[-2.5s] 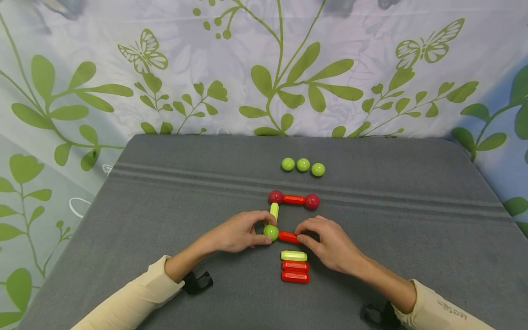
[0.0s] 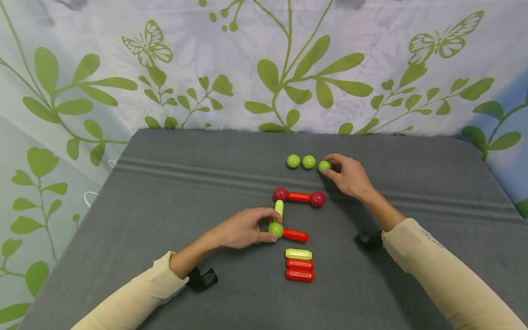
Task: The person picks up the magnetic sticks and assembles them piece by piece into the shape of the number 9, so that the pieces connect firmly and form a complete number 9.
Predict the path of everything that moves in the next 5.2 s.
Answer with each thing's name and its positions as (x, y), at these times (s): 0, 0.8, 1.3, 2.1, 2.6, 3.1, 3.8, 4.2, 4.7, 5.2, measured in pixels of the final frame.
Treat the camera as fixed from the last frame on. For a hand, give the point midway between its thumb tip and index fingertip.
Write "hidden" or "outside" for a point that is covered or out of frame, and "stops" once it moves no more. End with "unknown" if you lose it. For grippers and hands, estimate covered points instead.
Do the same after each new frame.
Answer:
green magnetic ball: (324, 167) (327, 171) (329, 186) (323, 212) (319, 227) (318, 232) stops
right hand: (328, 166) (330, 169) (331, 185) (322, 212) (320, 229) (318, 235) stops

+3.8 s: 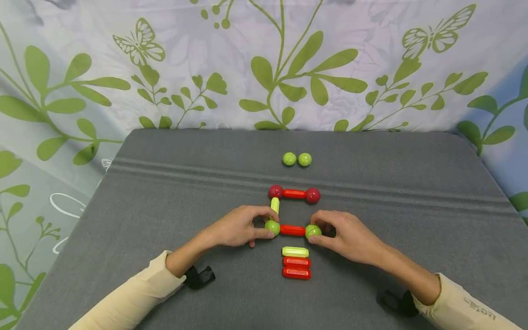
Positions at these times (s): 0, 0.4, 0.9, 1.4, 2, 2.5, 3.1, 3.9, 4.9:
yellow-green magnetic stick: (295, 252) (295, 252) (295, 252) (295, 252) (295, 252) (295, 254) (295, 253) (298, 249) (317, 212)
right hand: (313, 235) (313, 236) (313, 234) (313, 233) (304, 250) (301, 256) (301, 257) (304, 253) (326, 213)

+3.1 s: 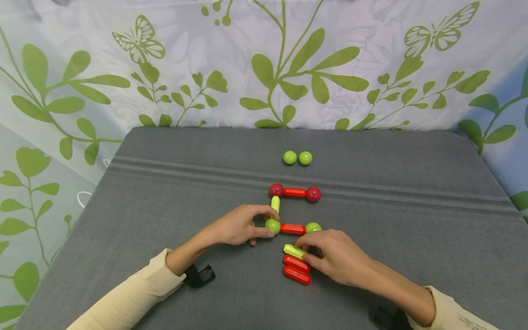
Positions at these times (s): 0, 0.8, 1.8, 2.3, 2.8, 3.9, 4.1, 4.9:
yellow-green magnetic stick: (296, 252) (299, 248) (318, 211) (320, 211) (320, 211) (313, 210) stops
right hand: (302, 256) (304, 252) (326, 212) (329, 210) (326, 212) (313, 221) stops

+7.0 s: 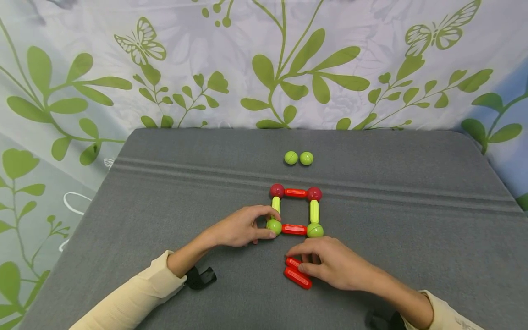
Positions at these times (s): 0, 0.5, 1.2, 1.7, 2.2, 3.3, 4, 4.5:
red magnetic stick: (298, 266) (304, 267) (307, 267) (309, 265) (314, 262) (316, 254) stops
right hand: (295, 266) (301, 266) (302, 263) (304, 262) (311, 258) (314, 249) (317, 238) (322, 189)

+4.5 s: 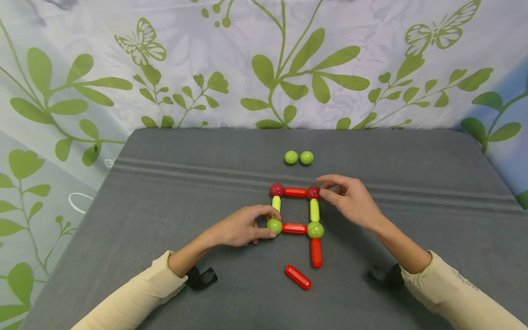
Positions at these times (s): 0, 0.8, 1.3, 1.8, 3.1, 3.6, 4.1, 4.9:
green magnetic ball: (307, 158) (307, 158) (306, 158) (306, 157) (310, 182) (310, 210) (314, 246) (319, 276)
right hand: (322, 188) (312, 156) (309, 157) (310, 156) (312, 183) (312, 213) (315, 248) (320, 280)

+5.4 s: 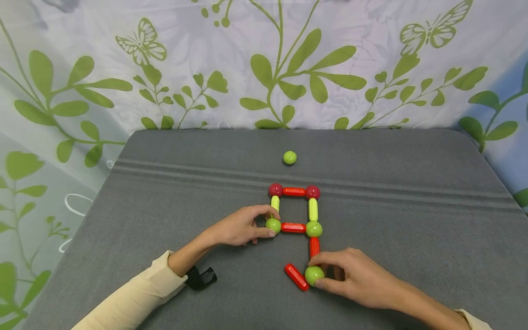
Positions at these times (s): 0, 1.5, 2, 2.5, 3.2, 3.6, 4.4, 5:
left hand: (281, 229) (281, 223) (281, 226) (277, 232) (296, 281) (294, 279) (291, 274) (291, 275)

